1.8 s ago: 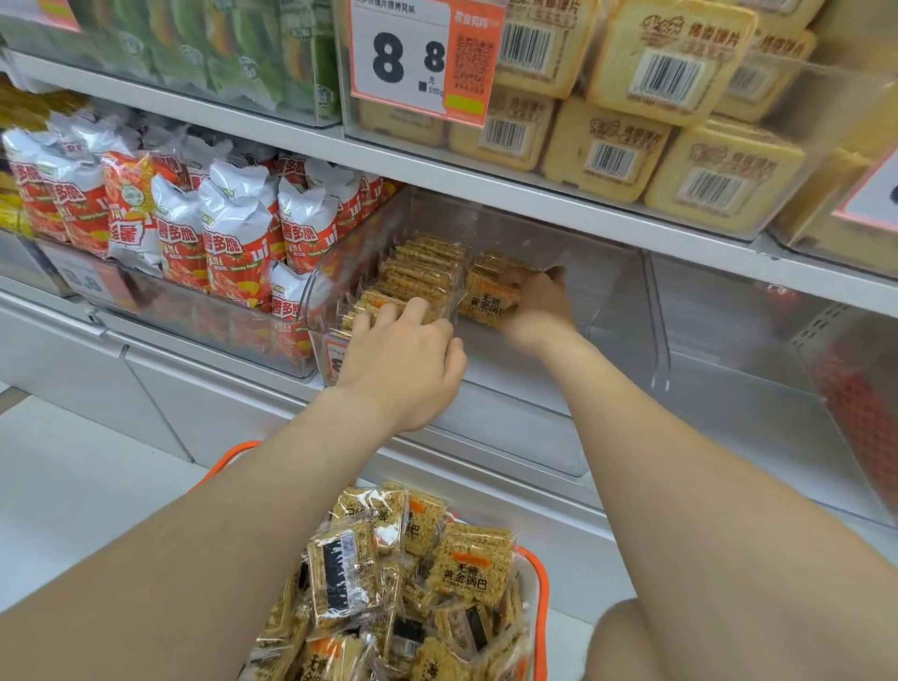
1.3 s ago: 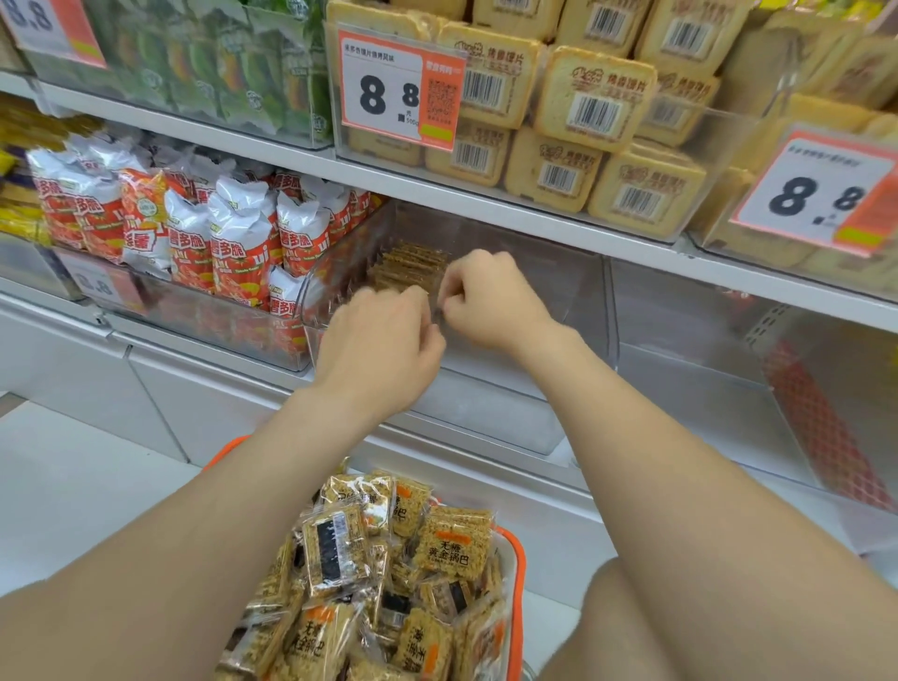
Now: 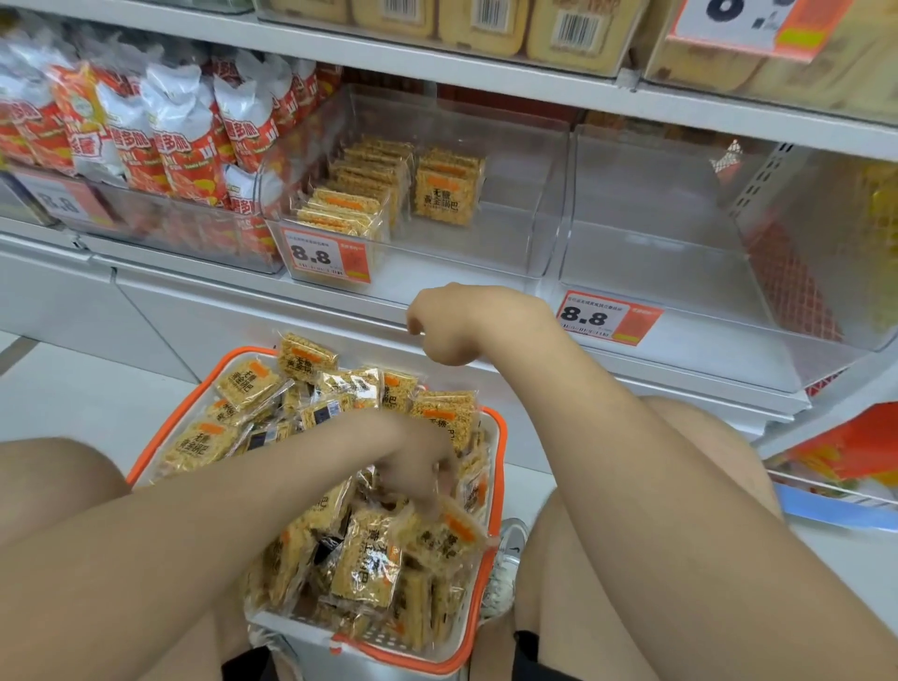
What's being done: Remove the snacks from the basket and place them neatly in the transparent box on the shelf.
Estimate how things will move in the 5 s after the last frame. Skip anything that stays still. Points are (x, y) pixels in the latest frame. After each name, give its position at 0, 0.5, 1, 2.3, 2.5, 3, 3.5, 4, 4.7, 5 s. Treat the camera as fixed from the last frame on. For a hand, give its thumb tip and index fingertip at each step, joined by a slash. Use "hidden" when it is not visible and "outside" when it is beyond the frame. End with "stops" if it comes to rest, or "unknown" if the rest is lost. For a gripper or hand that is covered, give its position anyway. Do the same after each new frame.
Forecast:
golden rice cracker packet: (443, 534) (426, 285) (408, 215) (434, 200) stops
golden rice cracker packet: hidden hidden hidden hidden hidden hidden hidden (404, 412) (399, 258) (396, 235)
left hand: (445, 511)/(447, 490) (405, 244)/(423, 258) (370, 176)/(386, 209) (390, 208)/(388, 233) (397, 215)/(397, 218) (389, 334)/(375, 332) (397, 422)/(384, 413) (388, 425)/(387, 393) (373, 222)/(385, 240) (360, 200)/(390, 210)
right hand: (446, 334)/(426, 337) (465, 211)/(454, 246) (444, 187)/(431, 189) (464, 201)/(489, 194) (459, 204)/(509, 174) (409, 304)/(415, 310) (450, 471)/(436, 435) (443, 430)/(428, 413) (421, 208)/(404, 205) (409, 201)/(406, 204)

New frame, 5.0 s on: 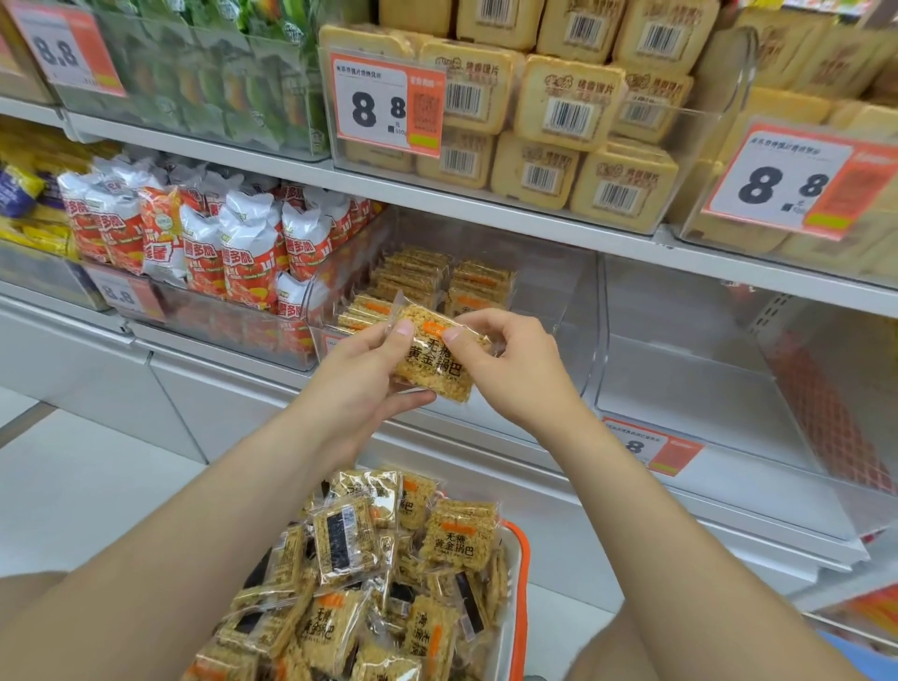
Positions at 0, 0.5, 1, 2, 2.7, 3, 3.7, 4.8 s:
golden rice cracker packet: (435, 352) (486, 318) (463, 316) stops
golden rice cracker packet: (331, 628) (331, 628) (331, 628) (331, 628) (331, 628) (335, 625) (408, 562) (426, 339)
left hand: (407, 323)/(433, 331) (412, 345)/(413, 337) (422, 347)/(417, 359) (423, 348)/(413, 362) (410, 474)/(406, 472) (335, 619)/(382, 596) (412, 520)/(425, 515) (372, 317)/(385, 318)
right hand: (454, 327)/(449, 327) (495, 302)/(512, 298) (498, 313)/(507, 297) (495, 324)/(485, 318) (443, 392)/(412, 405) (441, 521)/(425, 520) (438, 446)/(450, 457) (453, 308)/(449, 322)

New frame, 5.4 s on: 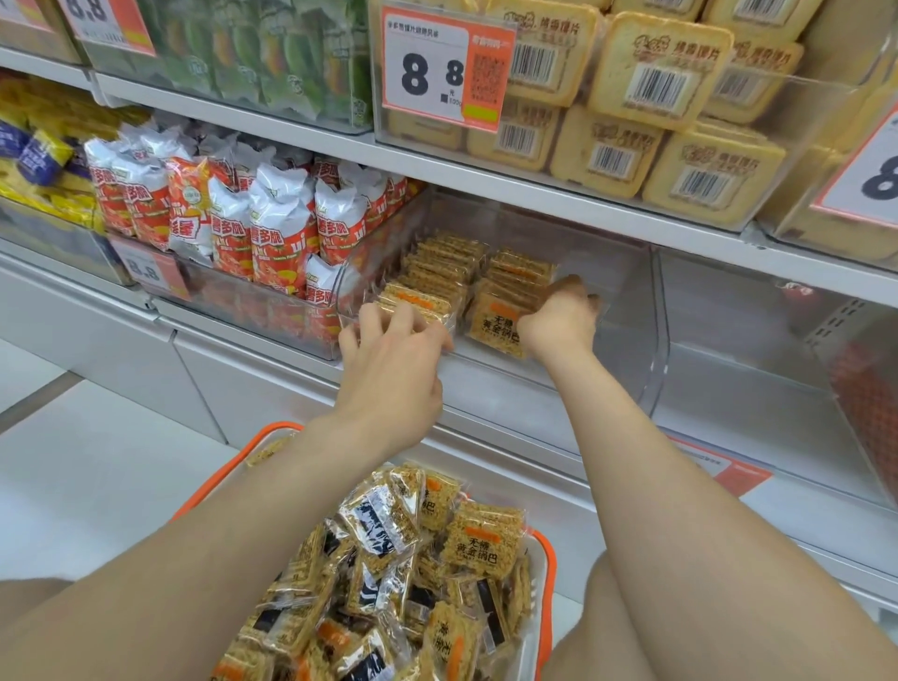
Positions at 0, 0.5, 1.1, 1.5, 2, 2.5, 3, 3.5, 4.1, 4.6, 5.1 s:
golden rice cracker packet: hidden hidden hidden (398, 505) (413, 522) (436, 405) (464, 383) (509, 327) (488, 330) stops
left hand: (430, 363)/(451, 338) (429, 365)/(449, 336) (407, 425)/(390, 437) (368, 542)/(413, 490) (416, 486)/(409, 483) (385, 345)/(402, 392) (451, 364)/(463, 336) (431, 348)/(442, 316) (443, 356)/(445, 334) stops
right hand: (533, 326)/(559, 294) (541, 333)/(553, 318) (476, 345)/(456, 344) (432, 438)/(424, 429) (470, 432)/(453, 438) (455, 405)/(454, 370) (459, 355)/(471, 340) (520, 318)/(546, 309) (501, 326)/(535, 298) (486, 338)/(548, 295) (481, 343)/(548, 289)

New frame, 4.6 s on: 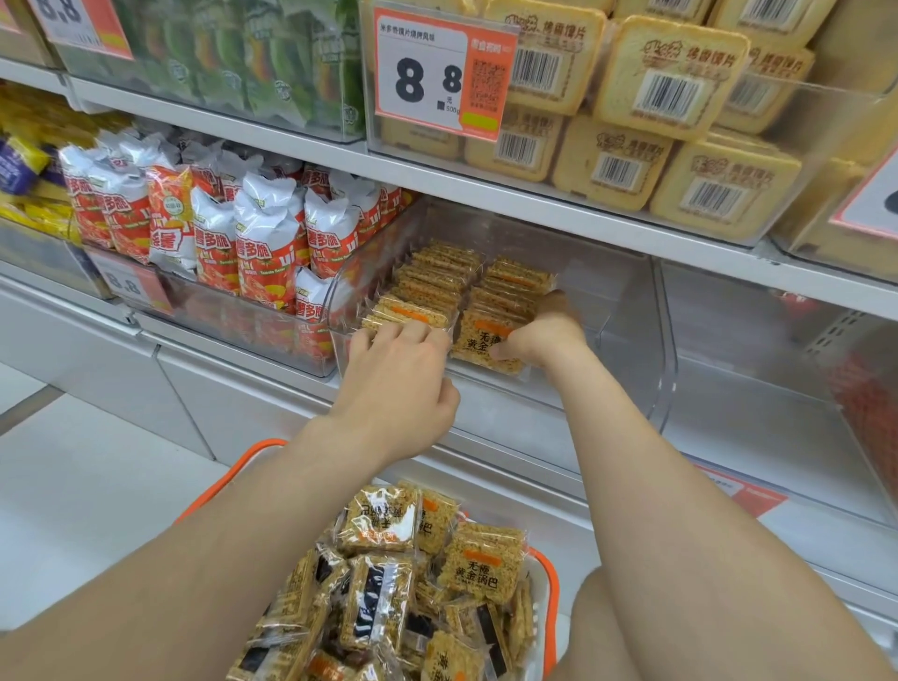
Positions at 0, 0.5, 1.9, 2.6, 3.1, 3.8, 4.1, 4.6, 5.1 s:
golden rice cracker packet: (488, 341) (488, 344) (498, 359) (498, 359) (498, 359) hidden hidden hidden hidden
golden rice cracker packet: (380, 518) (380, 518) (393, 524) (432, 382) (486, 319) (482, 355) (487, 353) (499, 361) (499, 361)
left hand: (443, 373)/(444, 350) (442, 372)/(443, 349) (394, 514)/(408, 475) (401, 387)/(410, 367) (390, 339)/(410, 325) (413, 404)/(433, 355) (396, 408)/(405, 355) (386, 495)/(406, 474) (382, 518)/(412, 481)
right hand: (484, 351)/(547, 306) (478, 357)/(547, 300) (461, 463)/(470, 474) (461, 350)/(461, 343) (516, 299)/(504, 291) (493, 336)/(500, 328) (503, 327)/(509, 312) (460, 481)/(453, 491) (467, 477)/(472, 490)

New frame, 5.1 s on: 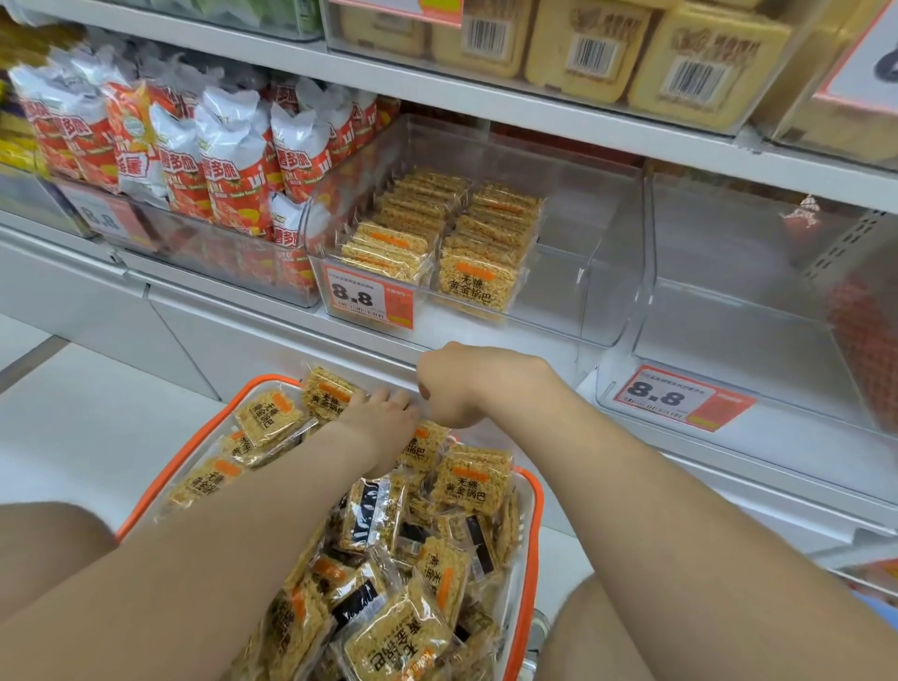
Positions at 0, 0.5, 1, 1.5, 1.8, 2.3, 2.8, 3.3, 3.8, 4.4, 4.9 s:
golden rice cracker packet: (421, 445) (417, 445) (414, 359) (420, 301) (463, 247) (466, 293) stops
left hand: (375, 441)/(403, 408) (384, 424)/(407, 408) (408, 296)/(415, 311) (382, 249)/(399, 250) (358, 246)/(386, 250) (388, 322)/(402, 273) (374, 322)/(406, 264) (374, 324)/(405, 260) (376, 322)/(407, 267) (374, 309)/(399, 278) (315, 397)/(335, 378)
right hand: (450, 396)/(453, 406) (460, 387)/(466, 397) (407, 411)/(402, 307) (394, 319)/(426, 261) (489, 228)/(478, 205) (501, 285)/(489, 275) (493, 285)/(464, 271) (476, 311)/(523, 280) (467, 301)/(513, 268) (476, 245)/(505, 228) (404, 366)/(404, 379)

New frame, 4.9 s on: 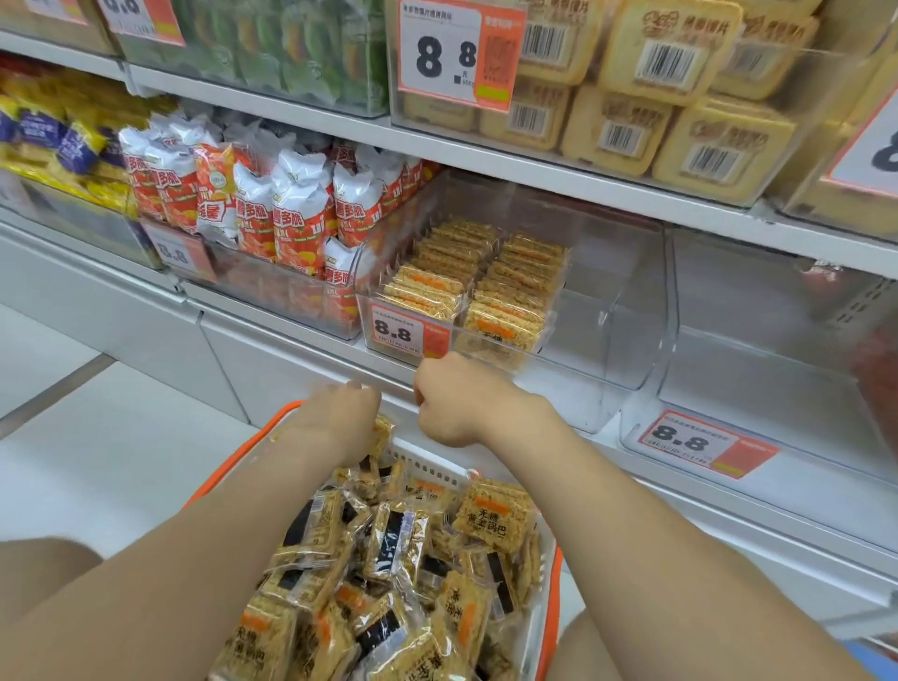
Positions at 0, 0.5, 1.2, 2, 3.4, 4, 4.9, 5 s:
golden rice cracker packet: (376, 438) (374, 443) (414, 449) (523, 292) (491, 346) (487, 350) (496, 361) (496, 361)
left hand: (348, 425)/(367, 408) (338, 443)/(368, 420) (409, 410)/(415, 414) (423, 307)/(435, 302) (423, 361)/(470, 305) (422, 354)/(445, 319) (385, 551)/(447, 548) (386, 586)/(438, 581)
right hand: (437, 400)/(438, 412) (419, 418)/(415, 422) (463, 385)/(455, 395) (547, 270)/(537, 271) (503, 342)/(544, 330) (502, 335)/(527, 337) (491, 591)/(489, 582) (462, 665)/(477, 627)

